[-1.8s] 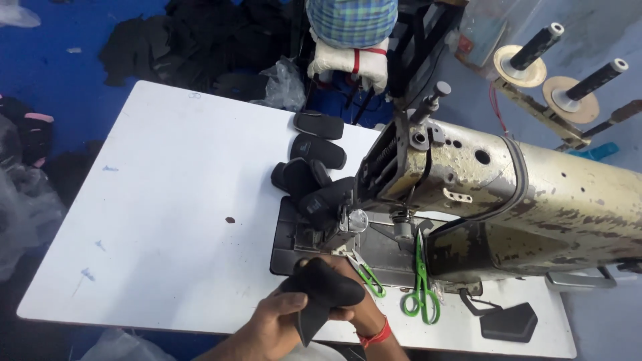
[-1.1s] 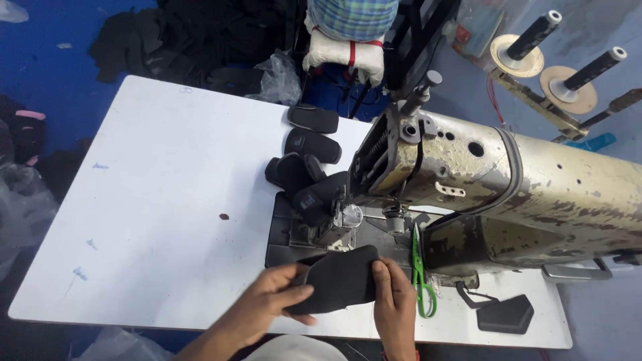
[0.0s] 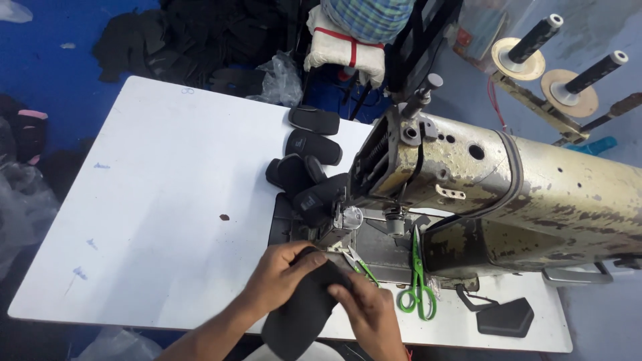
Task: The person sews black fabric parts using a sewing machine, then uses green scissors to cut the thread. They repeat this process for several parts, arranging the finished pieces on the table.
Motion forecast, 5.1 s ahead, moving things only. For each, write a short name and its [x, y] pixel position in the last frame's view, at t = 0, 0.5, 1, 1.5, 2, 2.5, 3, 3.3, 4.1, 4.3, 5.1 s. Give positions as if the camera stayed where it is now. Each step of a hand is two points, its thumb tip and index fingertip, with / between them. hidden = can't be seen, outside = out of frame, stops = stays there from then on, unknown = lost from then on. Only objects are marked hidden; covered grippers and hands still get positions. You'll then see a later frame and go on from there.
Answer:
black fabric piece: [304, 304] [306, 317] [326, 254] [328, 273] [319, 269] [327, 255] [323, 228] [320, 224] [322, 208] [322, 196] [299, 212]
left hand: [322, 260]/[325, 264] [326, 268]/[323, 265] [330, 302]/[326, 266] [305, 275]/[318, 270] [314, 261]/[316, 251] [324, 234]/[325, 233] [330, 200]/[330, 203] [331, 199]/[331, 199] [339, 187]/[335, 182] [337, 177]/[334, 169] [287, 209]/[289, 198]
right hand: [334, 292]/[336, 278] [340, 290]/[338, 292] [318, 297]/[323, 270] [350, 290]/[353, 265] [341, 290]/[352, 260] [354, 264]/[347, 274] [345, 240]/[336, 249] [339, 235]/[319, 245] [322, 229]/[308, 234] [321, 218]/[305, 225] [333, 223]/[320, 231]

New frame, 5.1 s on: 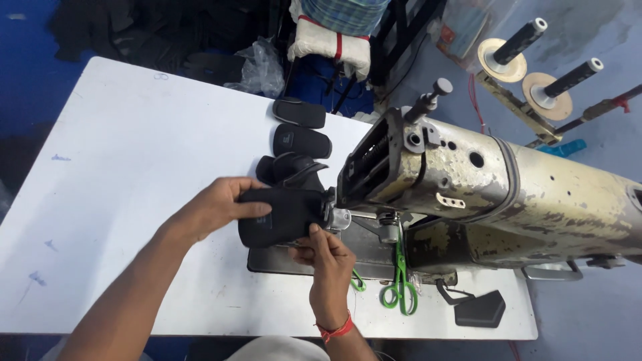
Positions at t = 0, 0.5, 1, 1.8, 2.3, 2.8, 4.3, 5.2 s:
black fabric piece: [282, 216] [298, 235] [299, 211] [308, 192] [304, 177] [236, 212] [187, 259] [201, 277]
green scissors: [399, 277] [399, 277] [399, 277] [399, 277] [399, 277] [399, 277] [292, 347] [387, 282]
chain of sewn black fabric pieces: [297, 148] [297, 148] [297, 148] [297, 148] [297, 148] [296, 156] [243, 225] [266, 198]
left hand: [269, 212]/[272, 201] [290, 253]/[292, 248] [293, 226]/[292, 222] [302, 197]/[282, 174] [293, 183]/[295, 171] [232, 223]/[232, 213] [183, 285]/[180, 275] [193, 299]/[172, 283]
right hand: [317, 228]/[304, 235] [326, 243]/[318, 241] [317, 239]/[309, 249] [641, 278]/[620, 252] outside/[641, 239] unknown

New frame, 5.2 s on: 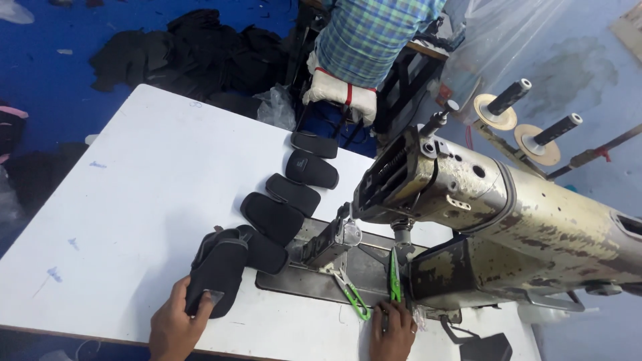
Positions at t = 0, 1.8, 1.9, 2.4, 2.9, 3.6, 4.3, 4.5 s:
black fabric piece: [218, 274] [216, 341] [179, 334] [167, 336] [157, 360] hidden hidden hidden
green scissors: [395, 284] [364, 326] stops
chain of sewn black fabric pieces: [289, 199] [277, 228] [277, 228] [277, 228] [258, 229] [246, 211] [231, 234] [239, 228]
left hand: [209, 294]/[190, 278] [195, 316]/[189, 316] [189, 306]/[176, 312] [177, 299]/[163, 297] [166, 321]/[156, 321] [247, 251]/[242, 228] outside [172, 291]/[170, 279]
right hand: [377, 310]/[385, 302] [328, 345]/[337, 329] [326, 347]/[334, 328] [295, 351]/[303, 331] [176, 322]/[182, 295] outside/[155, 349] [158, 311]/[176, 271] outside/[142, 319]

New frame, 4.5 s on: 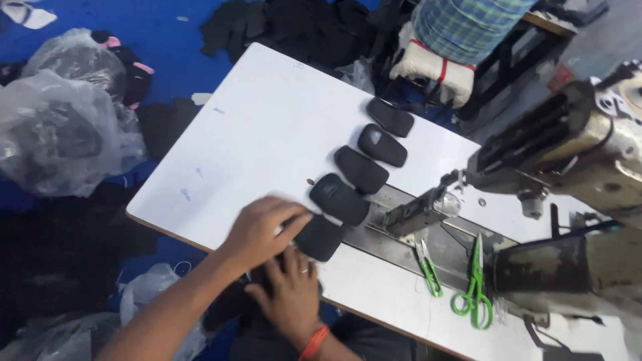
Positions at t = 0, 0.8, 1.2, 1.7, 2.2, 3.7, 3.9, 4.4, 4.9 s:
chain of sewn black fabric pieces: [349, 186] [337, 192] [334, 188] [321, 193] [323, 195] [335, 189] [341, 176] [330, 178] [330, 186]
left hand: [306, 224]/[301, 214] [293, 282]/[287, 267] [314, 227]/[308, 218] [317, 248]/[316, 233] [278, 289]/[268, 277] [314, 217]/[311, 197] [339, 215]/[336, 193] [301, 262]/[295, 234] [275, 281]/[267, 266]
right hand: [251, 285]/[270, 246] [304, 212]/[316, 190] [244, 290]/[260, 255] [283, 294]/[287, 286] [283, 242]/[296, 210] [252, 279]/[271, 247] [246, 304]/[253, 270] [289, 266]/[290, 251] [291, 230]/[308, 203]

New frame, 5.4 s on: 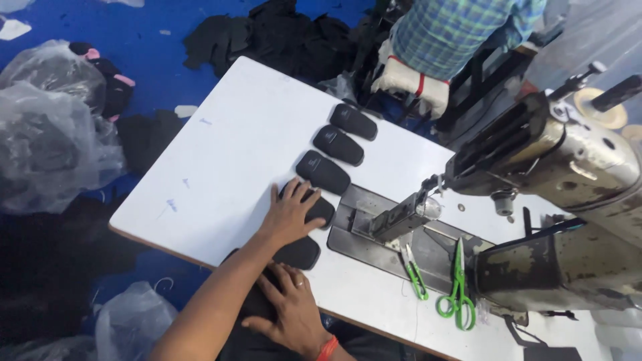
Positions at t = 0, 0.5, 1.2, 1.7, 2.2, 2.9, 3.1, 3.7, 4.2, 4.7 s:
chain of sewn black fabric pieces: [319, 178] [309, 190] [323, 177] [313, 194] [308, 183] [317, 180] [312, 186] [316, 179] [305, 189] [302, 192]
left hand: [321, 220]/[318, 193] [277, 290]/[273, 261] [326, 211]/[323, 192] [277, 278]/[274, 261] [262, 239]/[256, 235] [289, 275]/[288, 240] [273, 296]/[273, 259] [318, 223]/[315, 203] [277, 277]/[271, 256] [209, 266]/[203, 264]
right hand: [244, 321]/[261, 270] [296, 209]/[307, 186] [258, 302]/[261, 271] [297, 230]/[301, 217] [250, 279]/[259, 244] [295, 241]/[299, 224] [293, 201]/[306, 178] [225, 303]/[233, 269] [279, 261]/[284, 239] [248, 279]/[260, 238]

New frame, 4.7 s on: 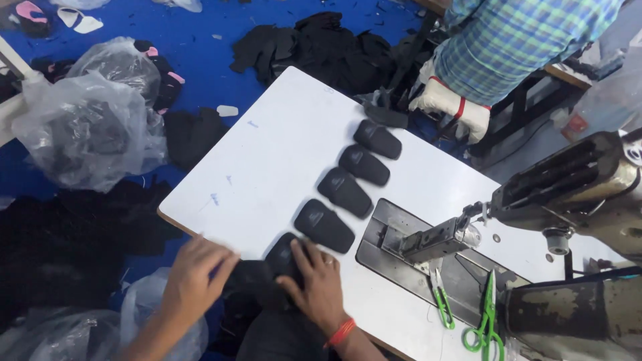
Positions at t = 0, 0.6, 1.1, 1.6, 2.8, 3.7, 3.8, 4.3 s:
chain of sewn black fabric pieces: [339, 201] [332, 202] [330, 197] [334, 180] [353, 190] [338, 193] [340, 209] [339, 198]
left hand: [243, 262]/[237, 258] [321, 248]/[317, 226] [264, 289]/[258, 275] [340, 220]/[337, 201] [357, 233]/[353, 219] [287, 295]/[273, 290] [292, 275]/[277, 279] [346, 247]/[337, 228]
right hand: [277, 279]/[293, 241] [275, 324]/[274, 308] [297, 238]/[314, 207] [268, 302]/[285, 267] [264, 316]/[271, 285] [299, 232]/[314, 206] [293, 253]/[308, 224] [278, 314]/[282, 295]

